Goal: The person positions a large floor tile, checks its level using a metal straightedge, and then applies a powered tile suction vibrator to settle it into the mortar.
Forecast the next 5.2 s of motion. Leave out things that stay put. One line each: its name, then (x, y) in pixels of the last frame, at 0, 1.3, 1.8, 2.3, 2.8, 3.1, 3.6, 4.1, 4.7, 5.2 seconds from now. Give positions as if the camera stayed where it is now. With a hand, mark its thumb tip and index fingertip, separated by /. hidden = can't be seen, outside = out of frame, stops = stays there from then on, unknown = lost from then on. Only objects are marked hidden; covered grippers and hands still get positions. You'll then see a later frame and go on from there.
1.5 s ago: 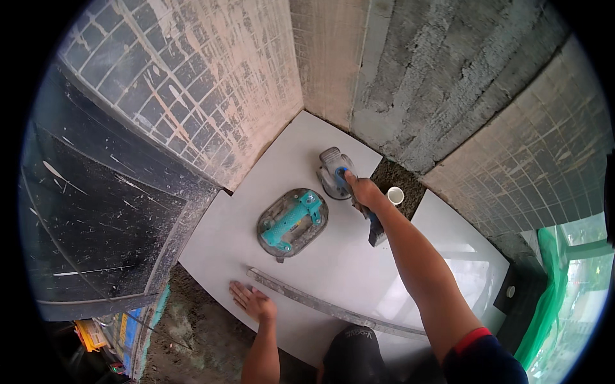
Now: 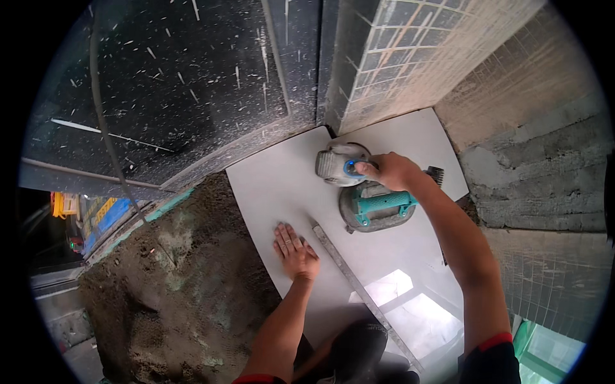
gray and blue tile vibrator: (356, 169) (355, 190) (421, 314) (412, 308) (410, 295) (409, 287) (437, 354) (437, 363) (439, 353) outside
right hand: (355, 166)/(375, 175) (367, 196)/(380, 207) (428, 315)/(423, 323) (418, 310)/(412, 321) (418, 299)/(410, 310) (421, 291)/(412, 303) (444, 354)/(434, 359) (446, 361)/(434, 368) (447, 359)/(432, 360) outside

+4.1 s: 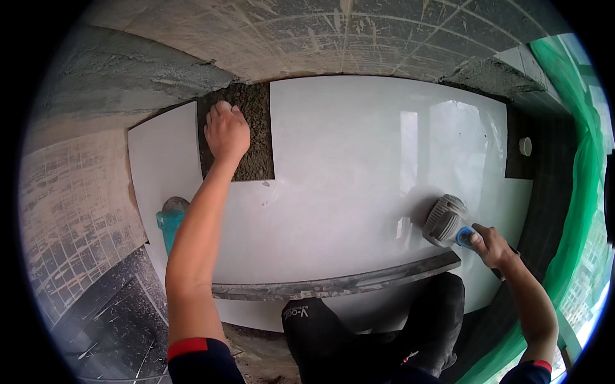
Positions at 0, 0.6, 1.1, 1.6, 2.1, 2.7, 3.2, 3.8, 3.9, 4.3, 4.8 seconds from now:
gray and blue tile vibrator: (468, 237) (463, 225) (460, 293) (462, 292) (489, 253) (472, 216) (465, 185) (382, 154) (382, 148) (386, 192) (386, 234)
left hand: (237, 107)/(229, 108) (461, 186)/(446, 182) (472, 269)/(465, 267) (474, 268)/(468, 266) (498, 220)/(490, 219) (465, 177)/(451, 178) (448, 140)/(433, 143) (344, 109)/(333, 118) (344, 102)/(332, 111) (354, 149)/(342, 157) (360, 198)/(353, 205)
right hand: (472, 234)/(476, 239) (474, 226)/(467, 226) (465, 296)/(449, 301) (463, 296)/(446, 302) (495, 254)/(474, 266) (479, 219)/(462, 236) (470, 186)/(456, 209) (388, 154)/(391, 177) (389, 145)/(392, 171) (390, 193)/(397, 209) (392, 235)/(406, 245)

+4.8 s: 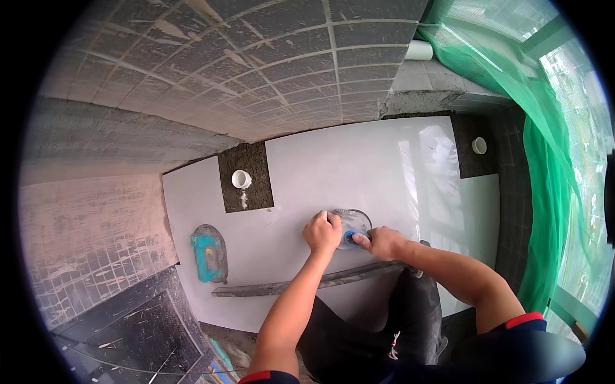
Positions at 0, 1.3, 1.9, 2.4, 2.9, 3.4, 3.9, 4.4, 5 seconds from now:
gray and blue tile vibrator: (353, 237) (298, 259) (276, 259) (390, 222) (454, 251) (456, 243) (466, 258) stops
left hand: (330, 214)/(328, 221) (277, 243)/(280, 247) (256, 242)/(260, 245) (365, 198)/(363, 203) (451, 225)/(444, 228) (446, 211)/(430, 204) (254, 303)/(245, 300) (260, 309)/(256, 304) (277, 333)/(271, 326)
right hand: (354, 236)/(375, 247) (297, 258)/(326, 257) (275, 257)/(306, 254) (390, 223)/(407, 228) (456, 254)/(451, 271) (455, 240)/(448, 259) (477, 299)/(476, 297) (469, 291)/(484, 288) (466, 305)/(478, 299)

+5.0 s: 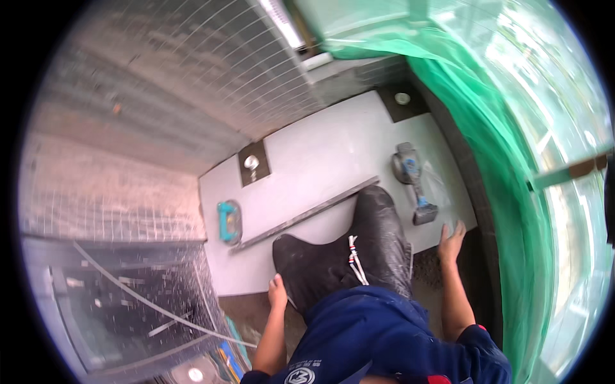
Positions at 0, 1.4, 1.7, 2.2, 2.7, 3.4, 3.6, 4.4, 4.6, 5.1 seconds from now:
gray and blue tile vibrator: (412, 173) (459, 211) (454, 208) stops
long metal straightedge: (307, 214) (307, 214) (307, 214) (306, 219) (301, 181) (357, 177) (358, 168) (354, 179) (353, 185) (353, 185)
left hand: (276, 277)/(275, 280) (274, 267)/(272, 270) (275, 224)/(282, 231) (296, 217)/(301, 218) (341, 192)/(347, 199) (287, 240)/(280, 242) (290, 243)/(275, 243) (290, 250)/(265, 242) (288, 251)/(263, 243) (284, 254)/(261, 247)
right hand: (444, 227)/(457, 220) (462, 234)/(472, 217) (447, 241)/(456, 226) (422, 290)/(429, 280) (384, 223)/(382, 204) (401, 240)/(405, 228) (388, 224)/(393, 214) (362, 217)/(374, 216) (371, 203)/(387, 200) (398, 189)/(412, 175)

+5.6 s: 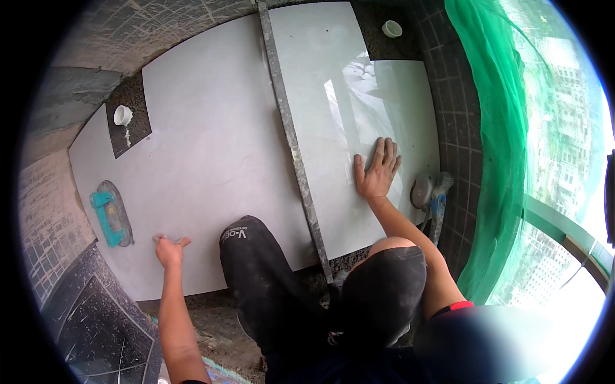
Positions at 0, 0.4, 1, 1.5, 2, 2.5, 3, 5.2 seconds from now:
left hand: (187, 241)/(161, 238) (186, 224)/(168, 224) (315, 182)/(296, 193) (318, 182)/(299, 194) (184, 178)/(161, 183) stops

